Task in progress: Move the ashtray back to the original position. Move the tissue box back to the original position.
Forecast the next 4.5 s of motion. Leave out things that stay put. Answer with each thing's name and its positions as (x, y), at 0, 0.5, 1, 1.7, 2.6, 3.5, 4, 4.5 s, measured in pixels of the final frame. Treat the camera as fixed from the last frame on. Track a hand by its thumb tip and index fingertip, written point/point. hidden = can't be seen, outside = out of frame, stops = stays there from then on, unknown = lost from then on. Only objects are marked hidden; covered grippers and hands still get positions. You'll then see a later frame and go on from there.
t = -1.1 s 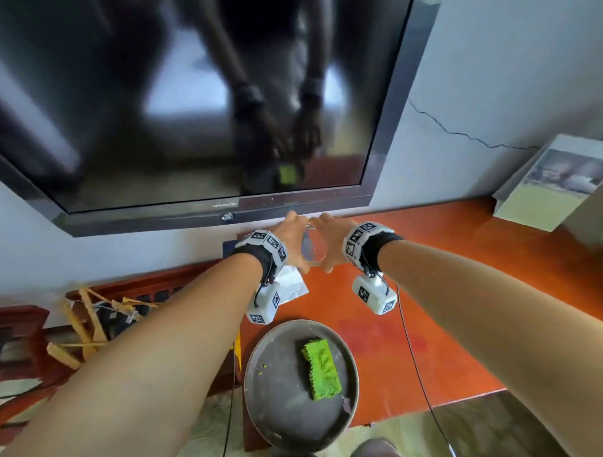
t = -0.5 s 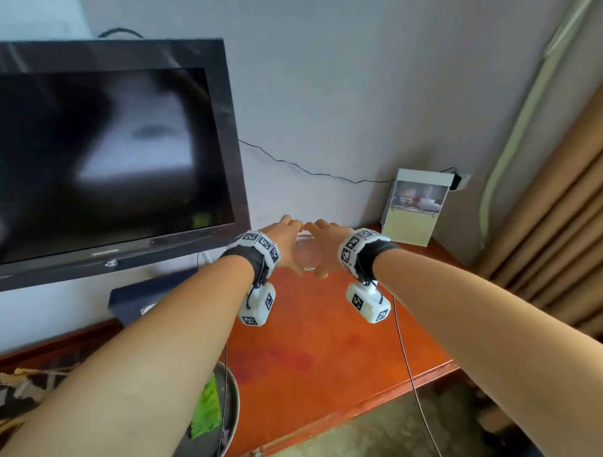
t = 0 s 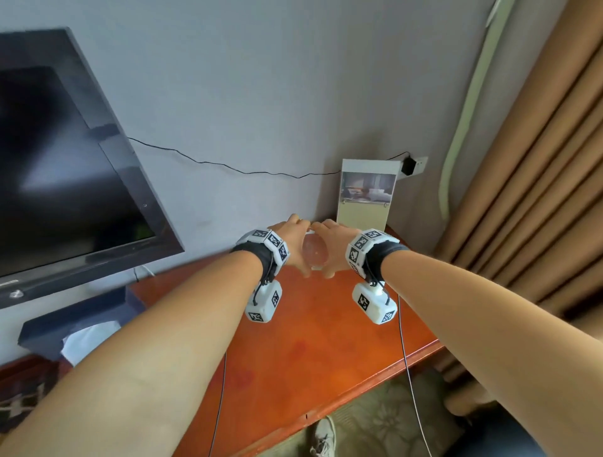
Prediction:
clear glass ashtray: (315, 251) (358, 233) (353, 235) (344, 246) (339, 249) stops
left hand: (311, 279)/(307, 232) (354, 252)/(352, 219) (356, 252)/(345, 230) (348, 258)/(335, 239) (328, 238)/(312, 222) (211, 286)/(187, 259) (82, 355)/(53, 334) (29, 352)/(8, 334)
right hand: (327, 277)/(314, 224) (367, 252)/(356, 216) (367, 245)/(351, 222) (356, 254)/(339, 235) (342, 231)/(334, 224) (243, 273)/(235, 251) (136, 316)/(128, 307) (103, 313)/(96, 299)

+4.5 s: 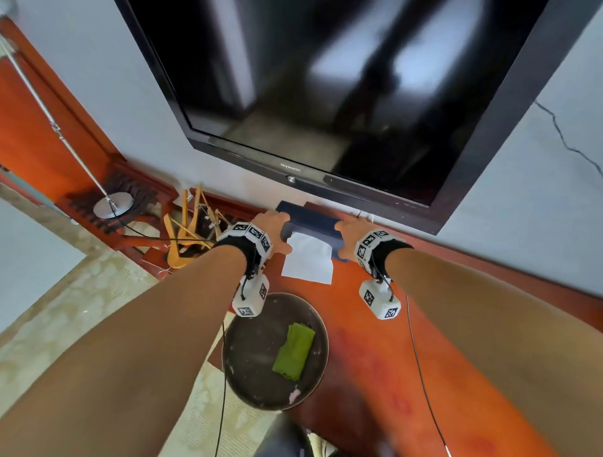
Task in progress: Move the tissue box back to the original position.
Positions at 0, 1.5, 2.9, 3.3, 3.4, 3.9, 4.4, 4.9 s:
dark blue tissue box: (310, 230) (326, 228) outside outside outside (563, 283) (542, 307) (526, 305)
left hand: (287, 247)/(281, 218) (298, 233)/(309, 207) outside outside outside/(594, 210) (549, 280)/(510, 259) (539, 304)/(496, 288) (520, 297)/(486, 278)
right hand: (343, 251)/(343, 231) (328, 244)/(342, 215) outside outside outside outside outside (581, 318)/(591, 318)

